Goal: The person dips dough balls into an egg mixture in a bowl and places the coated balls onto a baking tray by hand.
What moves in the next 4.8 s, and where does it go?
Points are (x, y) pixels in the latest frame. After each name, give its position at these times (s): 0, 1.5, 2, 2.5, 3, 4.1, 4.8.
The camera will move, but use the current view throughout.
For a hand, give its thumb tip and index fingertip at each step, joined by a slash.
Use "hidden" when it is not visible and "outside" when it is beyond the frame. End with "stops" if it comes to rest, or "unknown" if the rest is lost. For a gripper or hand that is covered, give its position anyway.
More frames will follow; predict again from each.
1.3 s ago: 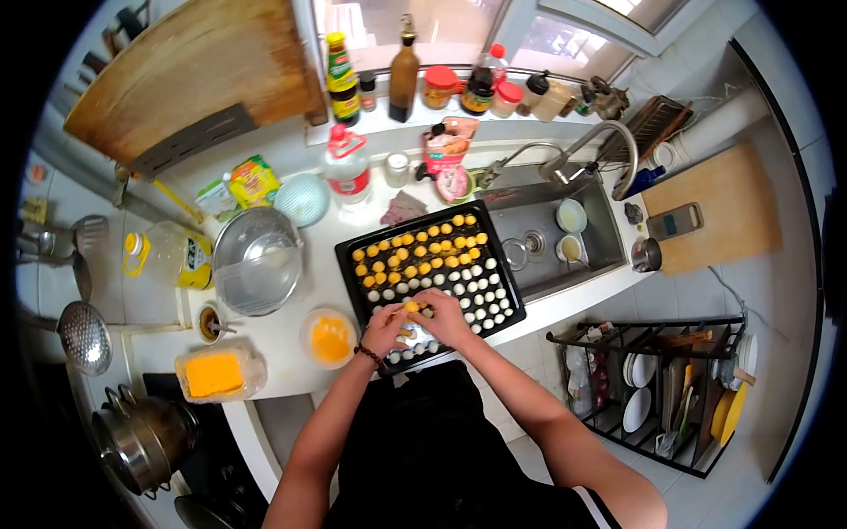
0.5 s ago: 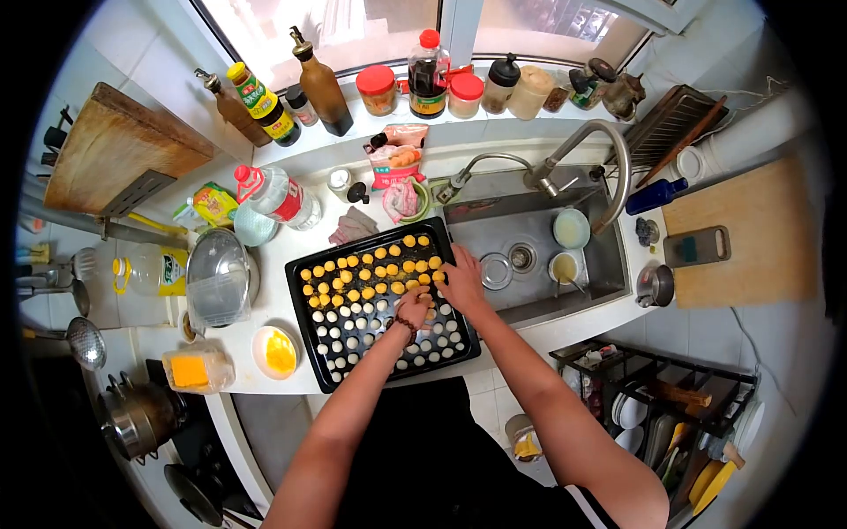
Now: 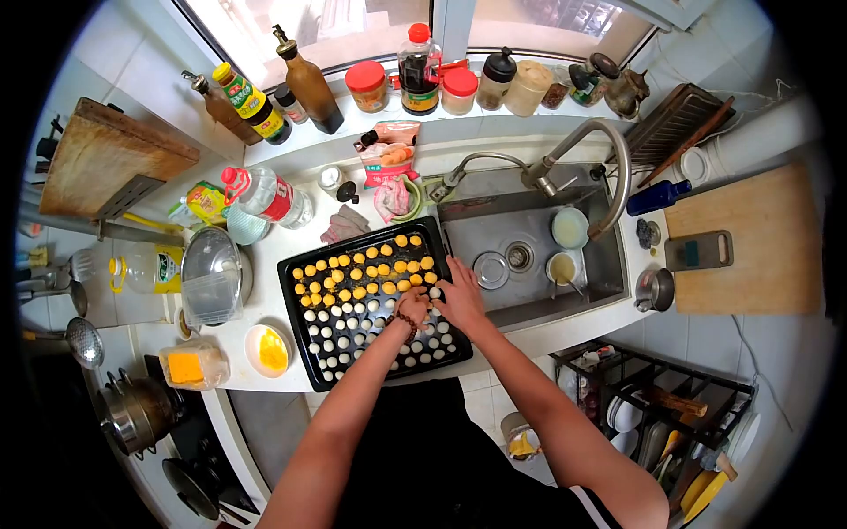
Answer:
small dough ball: (422, 296) (243, 363) (249, 359) (250, 358) (252, 357) (265, 351) hidden
small dough ball: (434, 292) (256, 363) hidden hidden hidden (263, 348) (264, 347)
left hand: (427, 291)/(425, 286) (237, 356)/(242, 350) (247, 356)/(250, 349) (245, 356)/(247, 349) (246, 358)/(248, 350) (271, 360)/(267, 348) (275, 362)/(273, 350)
right hand: (439, 297)/(441, 282) (259, 365)/(253, 354) (277, 352)/(271, 341) (260, 364)/(250, 354) (259, 361)/(252, 354) (269, 350)/(262, 339) (268, 347)/(264, 340)

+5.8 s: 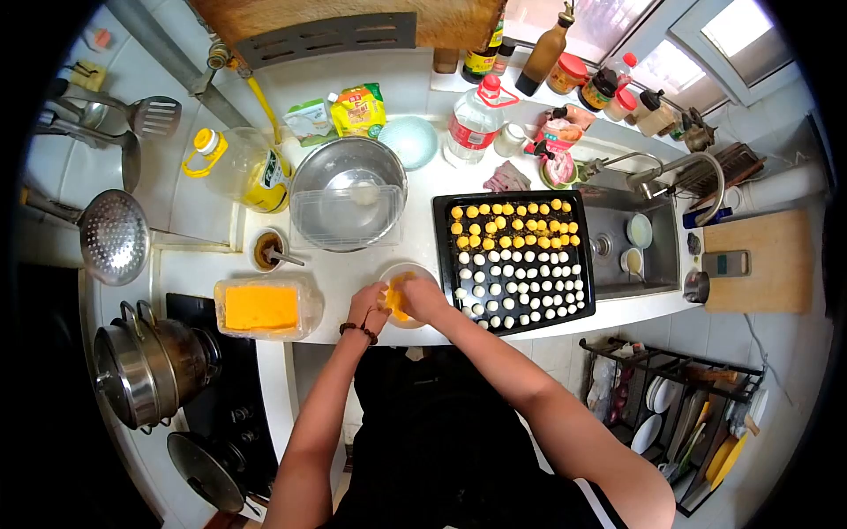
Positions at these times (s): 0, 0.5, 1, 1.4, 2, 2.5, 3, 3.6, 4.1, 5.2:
small dough ball: hidden (392, 291) (395, 297) (434, 288) (569, 260) (573, 253) hidden hidden hidden hidden
small dough ball: (410, 287) (402, 290) (405, 297) (445, 289) (583, 254) (577, 254) stops
small dough ball: hidden hidden hidden hidden hidden hidden (571, 255) (478, 284) hidden hidden
small dough ball: hidden hidden hidden hidden hidden hidden (589, 250) (499, 275) hidden (417, 295)
left hand: (390, 307)/(387, 284) (387, 285)/(392, 282) (394, 292)/(396, 286) (433, 280)/(435, 276) (576, 256)/(570, 249) (575, 257)/(571, 245) (582, 251)/(572, 246) (472, 275)/(472, 274) (379, 299)/(379, 286) (402, 292)/(401, 280)
right hand: (405, 299)/(400, 289) (398, 297)/(398, 278) (397, 303)/(401, 287) (445, 295)/(446, 280) (594, 255)/(594, 246) (589, 254)/(588, 247) (597, 252)/(595, 239) (503, 280)/(497, 266) (414, 290)/(408, 280) (416, 293)/(415, 284)

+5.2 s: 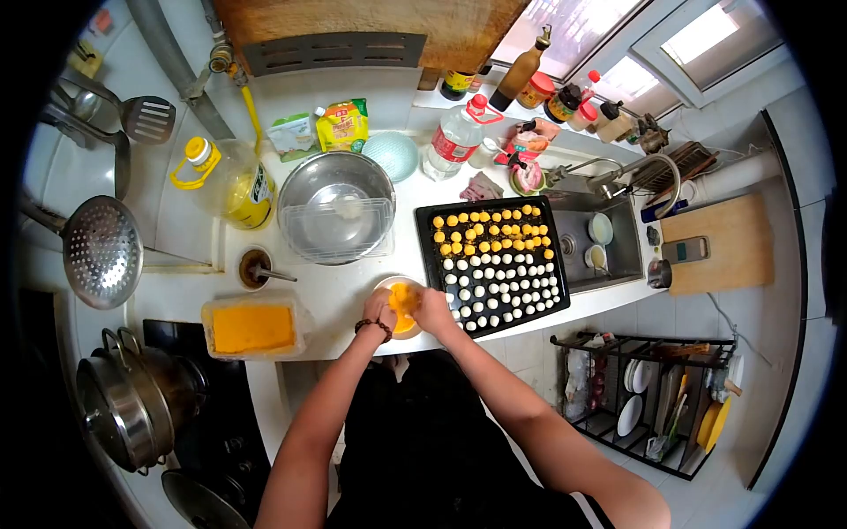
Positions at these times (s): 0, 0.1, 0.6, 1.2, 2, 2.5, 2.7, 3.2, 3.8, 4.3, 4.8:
small dough ball: hidden hidden hidden hidden hidden hidden hidden (405, 300) (524, 252) hidden hidden
small dough ball: (412, 302) (411, 302) (408, 304) hidden hidden hidden hidden (416, 300) (546, 253) stops
left hand: (394, 300)/(392, 289) (393, 305)/(393, 294) (387, 301)/(389, 286) (390, 297)/(392, 286) (385, 297)/(389, 290) (390, 307)/(390, 301) (387, 305)/(388, 300) (409, 295)/(406, 287) (528, 257)/(523, 249) stops
right hand: (411, 300)/(409, 291) (406, 314)/(408, 307) (409, 306)/(409, 290) (406, 299)/(405, 289) (405, 294)/(401, 286) (404, 308)/(405, 304) (403, 311)/(403, 301) (418, 304)/(418, 286) (555, 251)/(555, 239) (551, 253)/(549, 248) (541, 256)/(539, 251)

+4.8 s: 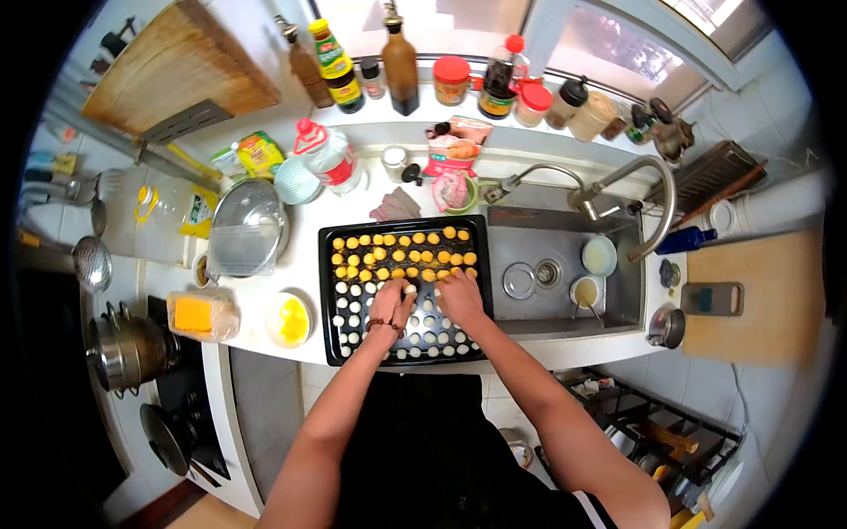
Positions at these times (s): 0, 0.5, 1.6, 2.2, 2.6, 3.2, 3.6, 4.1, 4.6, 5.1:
small dough ball: (410, 290) (282, 326) (269, 321) (271, 321) (270, 322) hidden hidden hidden hidden (272, 323)
small dough ball: (438, 291) (301, 324) hidden hidden hidden (292, 320) (284, 319) (274, 317) (286, 318) (294, 320)
left hand: (414, 292)/(405, 282) (286, 328)/(276, 316) (269, 319)/(272, 311) (271, 320)/(274, 311) (269, 320)/(272, 311) (280, 321)/(281, 314) (273, 321)/(275, 314) (275, 320)/(276, 312) (277, 319)/(278, 312) (275, 323)/(275, 318)
right hand: (442, 295)/(442, 288) (304, 328)/(301, 316) (285, 336)/(286, 325) (275, 322)/(276, 310) (272, 325)/(270, 313) (295, 323)/(291, 308) (281, 325)/(271, 299) (276, 319)/(271, 294) (284, 323)/(287, 314) (295, 328)/(295, 319)

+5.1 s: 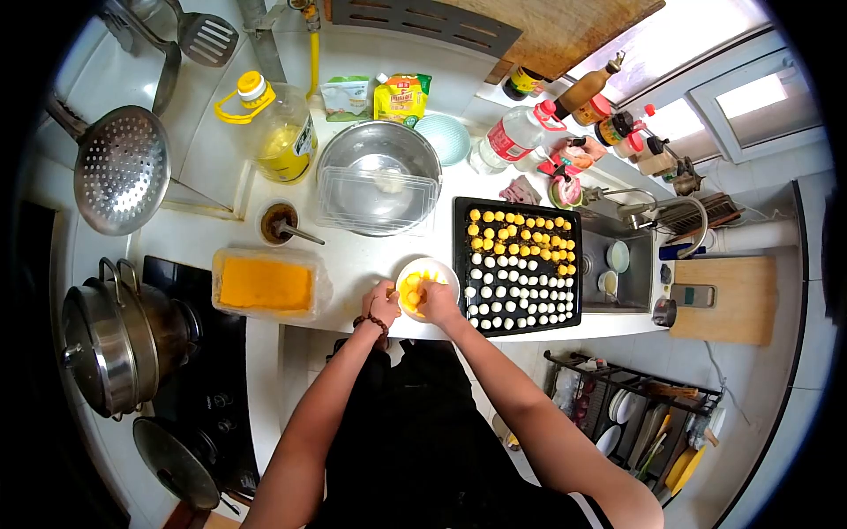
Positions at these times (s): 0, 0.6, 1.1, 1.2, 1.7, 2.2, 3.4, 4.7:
small white bowl of egg mixture: (427, 290) (427, 290) (427, 289) (426, 288) (441, 278) (440, 267) (416, 266) (409, 273)
left hand: (400, 294)/(395, 289) (401, 293)/(396, 286) (398, 287)/(395, 281) (402, 292)/(397, 289) (411, 285)/(404, 274) (407, 283)/(396, 271) (392, 283)/(378, 273) (384, 286)/(374, 274)
right hand: (421, 301)/(420, 291) (411, 300)/(408, 283) (421, 297)/(416, 279) (426, 303)/(422, 286) (424, 297)/(425, 276) (427, 286)/(421, 267) (420, 270)/(417, 252) (401, 285)/(407, 268)

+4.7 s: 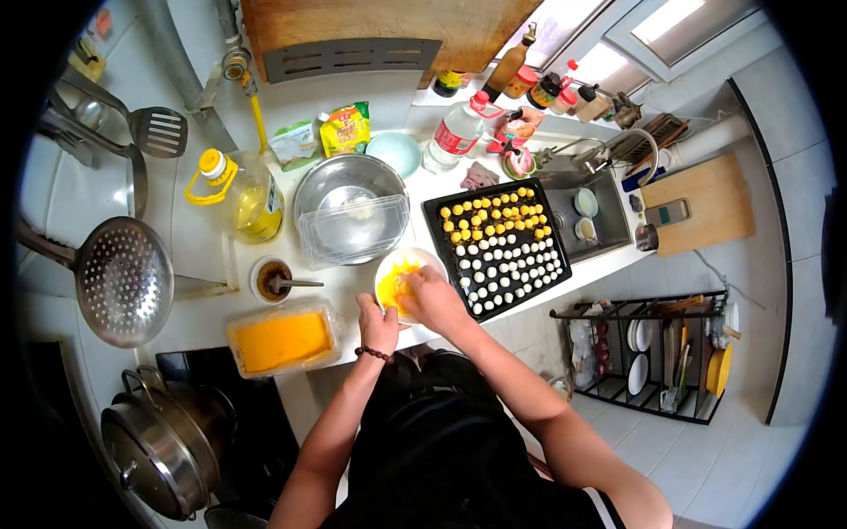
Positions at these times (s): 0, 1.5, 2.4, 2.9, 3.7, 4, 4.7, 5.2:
small white bowl of egg mixture: (410, 284) (512, 251) (510, 255) (467, 277) (423, 285) (421, 287) (427, 279) (428, 277)
small dough ball: hidden hidden hidden (521, 235) (457, 280) (423, 295) stops
left hand: (392, 304)/(379, 296) (506, 267)/(496, 264) (508, 272)/(498, 269) (467, 295)/(457, 295) (418, 305)/(407, 302) (411, 306)/(400, 303) (415, 299)/(401, 294) (417, 298)/(403, 295)
right hand: (407, 297)/(406, 280) (545, 227)/(542, 216) (540, 233)/(533, 225) (523, 237)/(520, 229) (461, 284)/(454, 273) (431, 298)/(420, 287) (423, 289)/(412, 274) (427, 294)/(414, 280)

